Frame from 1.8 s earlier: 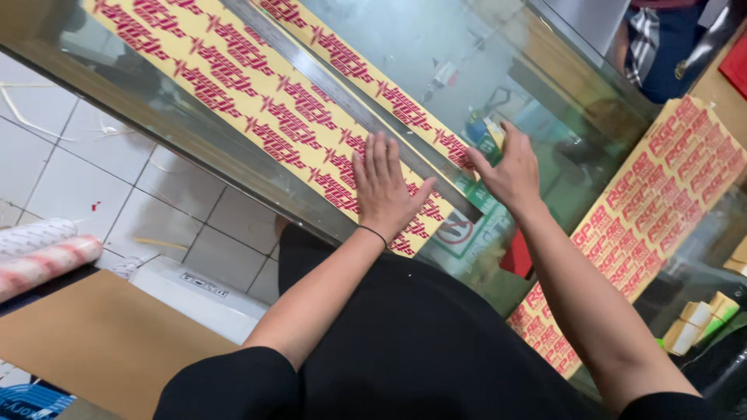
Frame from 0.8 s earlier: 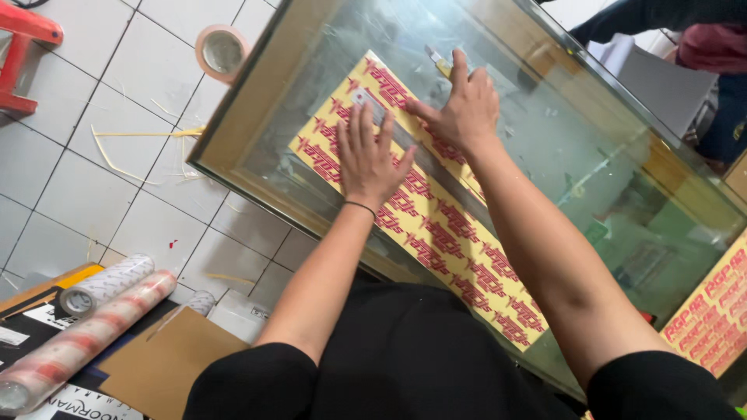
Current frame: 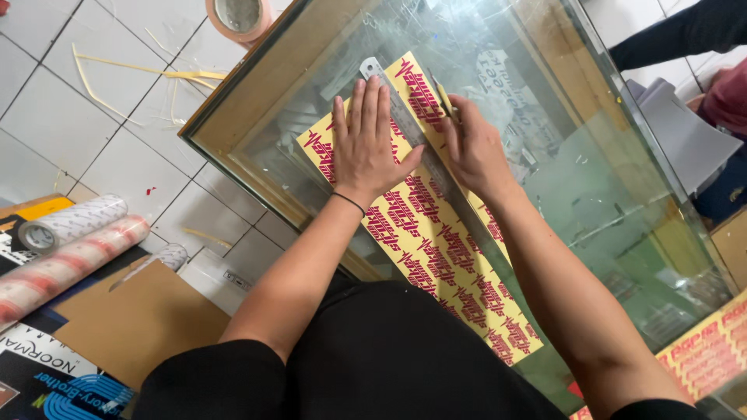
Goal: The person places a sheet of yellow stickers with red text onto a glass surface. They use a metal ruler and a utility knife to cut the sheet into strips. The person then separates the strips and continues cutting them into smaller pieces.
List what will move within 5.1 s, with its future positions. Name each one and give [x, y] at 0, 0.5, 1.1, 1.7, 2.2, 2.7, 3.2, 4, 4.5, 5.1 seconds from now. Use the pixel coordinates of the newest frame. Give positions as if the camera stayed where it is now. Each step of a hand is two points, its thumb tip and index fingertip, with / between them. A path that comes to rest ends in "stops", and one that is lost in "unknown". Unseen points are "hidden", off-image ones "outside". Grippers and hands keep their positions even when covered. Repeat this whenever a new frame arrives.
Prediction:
yellow utility knife: [446, 103] [410, 96] [412, 83] [409, 82] [407, 90] [417, 112] [434, 142] [475, 149] [475, 161] [478, 167]
narrow yellow sticker strip with red text: [481, 204] [481, 204] [481, 204] [481, 204] [481, 204] [481, 204] [481, 204] [504, 184] [509, 180] [509, 180]
left hand: [422, 146]/[386, 87] [424, 140]/[385, 88] [435, 153]/[389, 84] [434, 150]/[389, 85] [436, 152]/[387, 83] [425, 150]/[386, 85] [430, 152]/[388, 86] [427, 161]/[385, 93] [419, 166]/[383, 102] [418, 167]/[383, 102]
right hand: [440, 121]/[443, 95] [418, 111]/[417, 109] [426, 96]/[435, 109] [429, 93]/[435, 108] [423, 104]/[426, 111] [424, 127]/[428, 134] [438, 154]/[444, 159] [482, 168]/[476, 159] [475, 175]/[452, 176] [481, 187]/[456, 182]

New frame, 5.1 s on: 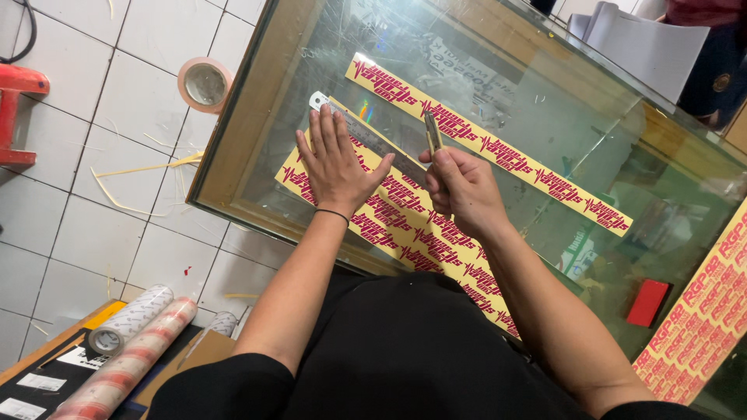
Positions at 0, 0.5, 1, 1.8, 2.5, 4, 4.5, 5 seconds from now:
metal ruler: [420, 176] [420, 176] [420, 176] [420, 176] [418, 160] [421, 202] [424, 202] [434, 196]
yellow utility knife: [434, 135] [522, 185] [571, 218] [676, 280] [536, 248] [514, 215] [666, 222] [545, 303]
wide yellow sticker sheet with red text: [403, 216] [403, 216] [403, 216] [403, 216] [402, 196] [409, 195] [426, 201] [426, 201]
left hand: [392, 158]/[341, 114] [393, 157]/[340, 114] [396, 156]/[343, 114] [397, 153]/[342, 112] [360, 130]/[308, 93] [383, 175]/[342, 149] [383, 174]/[341, 145] [354, 147]/[309, 117]
right hand: [442, 152]/[421, 156] [517, 196]/[516, 180] [537, 210]/[551, 227] [669, 262]/[671, 288] [528, 252]/[540, 234] [522, 199]/[524, 199] [654, 211]/[657, 242] [545, 297]/[553, 276]

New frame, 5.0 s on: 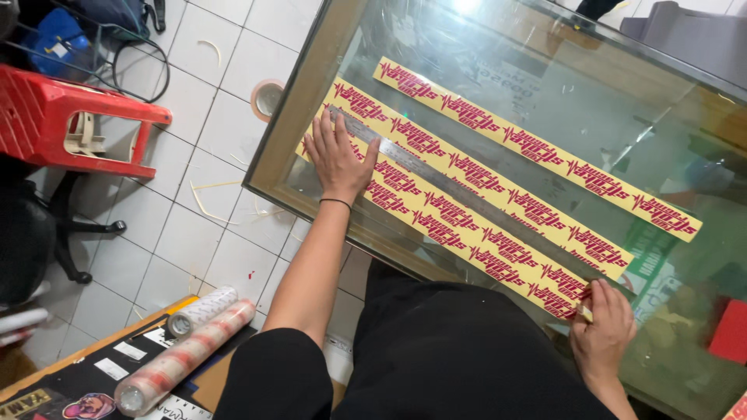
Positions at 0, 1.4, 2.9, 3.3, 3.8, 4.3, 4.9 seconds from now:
metal ruler: [458, 191] [459, 175] [464, 174] [462, 176] [462, 181] stops
left hand: [376, 140]/[340, 114] [380, 132]/[335, 102] [376, 128]/[333, 102] [380, 131]/[333, 99] [372, 132]/[328, 103] stops
right hand: [585, 305]/[594, 283] [591, 292]/[603, 277] [595, 293]/[609, 274] [591, 289]/[602, 274] [593, 295]/[604, 278] stops

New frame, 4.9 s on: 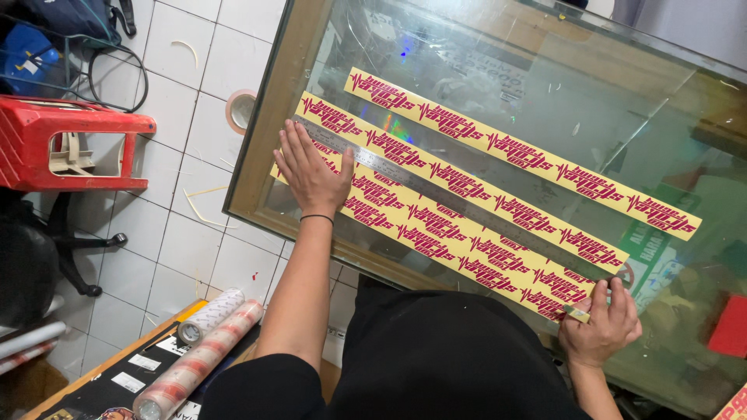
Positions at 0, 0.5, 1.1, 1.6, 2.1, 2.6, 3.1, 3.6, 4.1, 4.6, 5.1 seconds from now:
metal ruler: [447, 198] [445, 198] [443, 194] [450, 195] [450, 194] [437, 192] [447, 196] [449, 199] [450, 198] [423, 189] [417, 191]
yellow utility knife: [577, 314] [575, 313] [577, 314] [582, 313] [582, 312] [575, 307] [579, 313] [579, 315] [580, 314] [605, 315] [388, 127]
left hand: [347, 149]/[297, 123] [343, 148]/[299, 123] [352, 148]/[304, 121] [350, 145]/[306, 121] [350, 144]/[305, 121] [345, 146]/[295, 121] [345, 146]/[298, 121] [345, 148]/[300, 122] [346, 147]/[300, 123] [373, 155]/[297, 121] [372, 161]/[304, 124]
right hand: [587, 297]/[602, 282] [587, 297]/[599, 280] [588, 299]/[601, 281] [596, 301]/[606, 283] [595, 300]/[606, 282] [584, 292]/[593, 276] [593, 298]/[600, 283] [593, 298]/[603, 284] [593, 299]/[602, 285] [604, 296]/[607, 280] [389, 150]/[382, 117]

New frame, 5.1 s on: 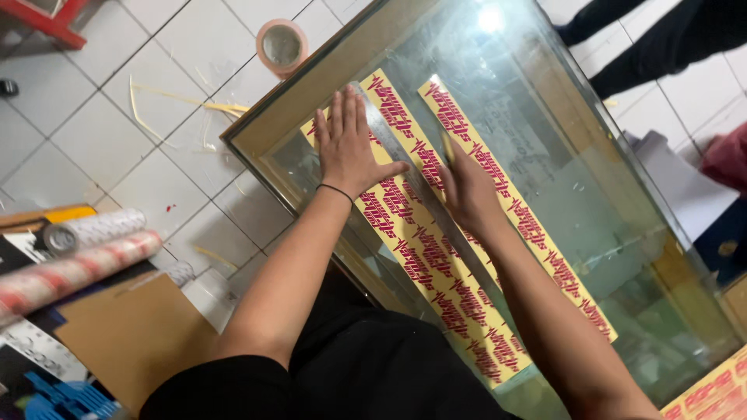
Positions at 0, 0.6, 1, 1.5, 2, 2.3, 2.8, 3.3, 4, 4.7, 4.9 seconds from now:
yellow utility knife: [448, 149] [378, 98] [375, 99] [404, 143] [427, 167] [421, 161] [428, 182] [471, 241] [464, 223] [459, 216] [457, 222]
left hand: [410, 170]/[360, 98] [412, 167]/[357, 94] [414, 167]/[358, 94] [408, 164]/[361, 91] [417, 169]/[375, 117] [453, 223]/[406, 163] [450, 222]/[407, 161] [452, 230]/[409, 170] [485, 277]/[443, 219] [488, 278]/[445, 219] [485, 285]/[444, 225]
right hand: [439, 170]/[447, 137] [387, 108]/[397, 124] [384, 111]/[397, 125] [410, 155]/[418, 169] [431, 179]/[448, 189] [437, 176]/[449, 183] [432, 192]/[442, 200] [474, 258]/[478, 258] [477, 239]/[475, 242] stops

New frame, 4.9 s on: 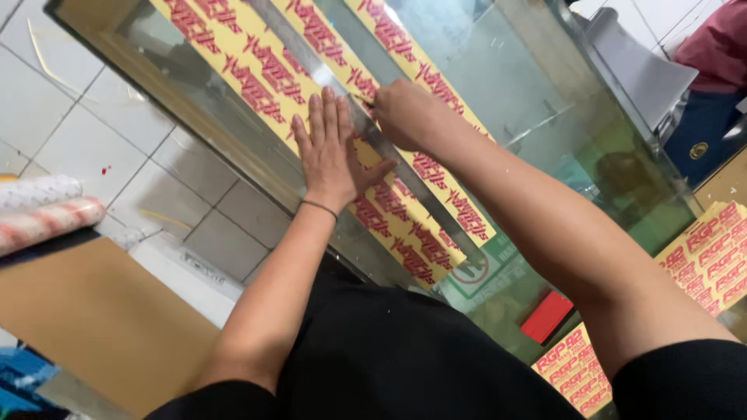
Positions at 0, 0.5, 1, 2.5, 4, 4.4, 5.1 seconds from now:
metal ruler: [356, 107] [356, 107] [356, 107] [386, 148] stops
yellow utility knife: [365, 102] [365, 95] [371, 109] [412, 155] [414, 158] [412, 156] [440, 200]
wide yellow sticker sheet with red text: [333, 117] [333, 117] [333, 117] [358, 140] stops
left hand: [399, 169]/[342, 99] [400, 157]/[341, 91] [401, 156]/[342, 91] [444, 217]/[390, 149] [441, 216]/[390, 149] [443, 216]/[389, 148] [436, 214]/[390, 150]
right hand: [387, 115]/[391, 126] [380, 116]/[396, 118] [375, 121]/[388, 127] [426, 166]/[431, 175] [432, 173]/[439, 180] [432, 174]/[439, 178] [443, 217]/[448, 219]

